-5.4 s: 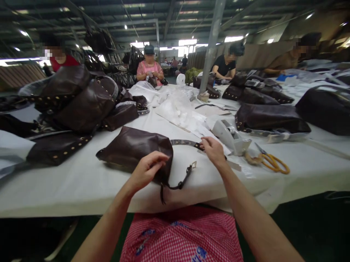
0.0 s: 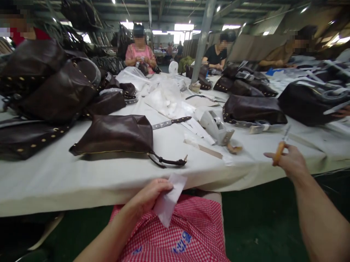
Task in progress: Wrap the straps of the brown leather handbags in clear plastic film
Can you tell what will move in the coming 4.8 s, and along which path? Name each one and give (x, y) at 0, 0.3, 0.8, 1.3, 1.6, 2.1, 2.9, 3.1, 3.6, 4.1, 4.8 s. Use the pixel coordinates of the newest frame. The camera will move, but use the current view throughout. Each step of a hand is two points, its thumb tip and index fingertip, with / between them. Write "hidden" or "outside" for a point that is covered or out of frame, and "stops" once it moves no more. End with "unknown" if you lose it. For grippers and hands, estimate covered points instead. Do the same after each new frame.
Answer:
yellow-handled scissors: (281, 147) (241, 219) (225, 231) (227, 236) (223, 234) (223, 237) (224, 227) (245, 191) (249, 143) (256, 151) (256, 151)
small piece of clear plastic film: (171, 198) (182, 197) (187, 206) (186, 206) (189, 208) (188, 213) (182, 218) (170, 206) (169, 192) (172, 183) (145, 189)
left hand: (176, 187)/(174, 193) (188, 188)/(184, 193) (193, 200)/(187, 205) (191, 199)/(185, 204) (193, 202)/(188, 208) (193, 204)/(188, 210) (192, 206)/(184, 213) (181, 193)/(174, 203) (174, 178)/(171, 185) (171, 171)/(175, 174) (148, 174)/(144, 182)
right hand: (263, 148)/(279, 144) (235, 228)/(222, 205) (216, 239)/(210, 225) (212, 244)/(210, 235) (212, 239)/(209, 233) (207, 237)/(206, 232) (216, 234)/(209, 220) (238, 188)/(236, 179) (234, 148)/(234, 151) (170, 181)/(176, 179) (164, 160)/(162, 163)

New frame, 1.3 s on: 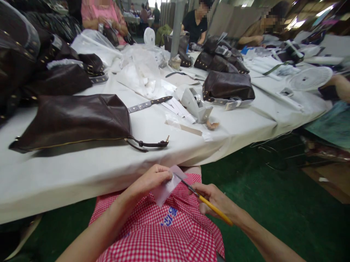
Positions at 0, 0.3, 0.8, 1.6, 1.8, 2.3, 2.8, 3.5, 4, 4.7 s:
brown leather handbag: (77, 122) (77, 122) (77, 122) (77, 122) (77, 122) (77, 122) (77, 122) (80, 125) (87, 126) (84, 124)
yellow-handled scissors: (205, 201) (202, 200) (202, 202) (203, 194) (218, 161) (224, 120) (228, 127) stops
small piece of clear plastic film: (168, 186) (171, 187) (171, 191) (165, 197) (152, 189) (151, 176) (154, 167) (123, 178) (104, 190) (113, 178)
left hand: (172, 179)/(167, 184) (175, 180)/(170, 186) (175, 182)/(171, 189) (174, 185)/(167, 192) (162, 174)/(157, 185) (155, 162)/(153, 169) (151, 155)/(155, 157) (125, 162)/(122, 171) (102, 175)/(106, 180) (108, 170)/(106, 181)
right hand: (192, 212)/(191, 204) (193, 208)/(190, 203) (188, 207)/(187, 202) (196, 202)/(190, 192) (214, 160)/(212, 153) (211, 125)/(211, 128) (151, 165)/(158, 161) (143, 145)/(141, 148) (127, 150)/(129, 153) (122, 157)/(126, 153)

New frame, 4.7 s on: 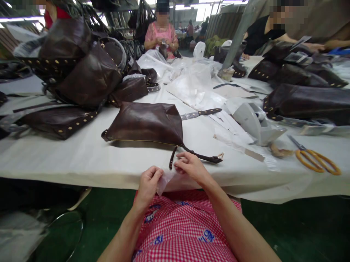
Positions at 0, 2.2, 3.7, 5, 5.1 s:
brown leather handbag: (148, 124) (157, 121) (143, 125) (162, 120) (161, 120)
small piece of clear plastic film: (166, 178) hidden (160, 181) (173, 177) (173, 176)
left hand: (163, 170)/(160, 179) (282, 155)/(271, 158) (161, 178)/(162, 180) (175, 169)/(174, 170) (175, 168)/(175, 170)

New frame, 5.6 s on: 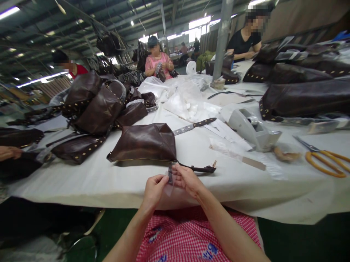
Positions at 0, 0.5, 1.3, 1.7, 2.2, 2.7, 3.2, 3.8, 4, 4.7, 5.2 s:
brown leather handbag: (145, 143) (142, 144) (139, 147) stops
small piece of clear plastic film: (169, 183) (169, 179) (168, 182) (173, 177) (170, 174) (168, 175) (165, 175) (167, 171) (167, 165) (166, 165) (169, 167)
left hand: (169, 177)/(171, 182) (171, 171)/(171, 178) (175, 175)/(168, 176) (174, 170)/(170, 172) (172, 163)/(170, 167) (170, 163)/(165, 167) (170, 167)/(167, 168) (167, 166)/(168, 168) (169, 167)/(169, 168) (167, 170)/(170, 169) (172, 168)/(169, 170)
right hand: (172, 163)/(170, 169) (168, 167)/(171, 171) (173, 167)/(169, 166) (168, 185)/(175, 166) (176, 170)/(176, 168) (169, 166)/(173, 165) (174, 165)/(170, 165) (171, 162)/(172, 164) (171, 163)/(172, 165) (171, 159)/(170, 162) (172, 166)/(173, 168)

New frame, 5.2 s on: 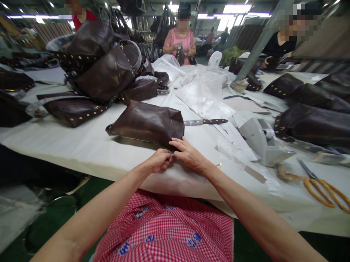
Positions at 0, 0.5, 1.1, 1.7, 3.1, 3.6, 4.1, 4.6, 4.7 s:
small piece of clear plastic film: (172, 155) (175, 154) (170, 157) (165, 163) (172, 154) stops
right hand: (175, 155)/(175, 157) (177, 152)/(177, 155) (173, 155)/(170, 154) (173, 154)/(173, 155) (255, 150)/(254, 153) (176, 154)/(173, 157) (176, 154)/(176, 151) stops

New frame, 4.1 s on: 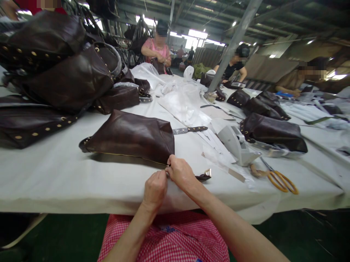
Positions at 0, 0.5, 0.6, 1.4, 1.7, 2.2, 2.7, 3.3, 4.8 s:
brown leather handbag: (133, 136) (134, 137) (134, 137) (134, 137) (134, 138) (134, 137) (135, 138) (135, 139) (147, 148)
small piece of clear plastic film: (167, 172) (164, 172) (165, 172) (165, 173) (165, 171) (166, 173) (165, 172) (165, 183) (172, 189)
left hand: (164, 175)/(166, 180) (164, 173)/(166, 169) (165, 173)/(167, 170) (165, 172)/(163, 166) (165, 172)/(161, 165) (165, 173)/(163, 167) (168, 171)/(162, 167) (166, 185)/(164, 187) (183, 201)/(184, 206)
right hand: (170, 168)/(169, 165) (172, 169)/(169, 163) (172, 170)/(169, 163) (170, 173)/(167, 169) (167, 173)/(173, 164) (166, 167)/(168, 160) (166, 167)/(166, 160) (170, 174)/(170, 163) (192, 202)/(188, 199)

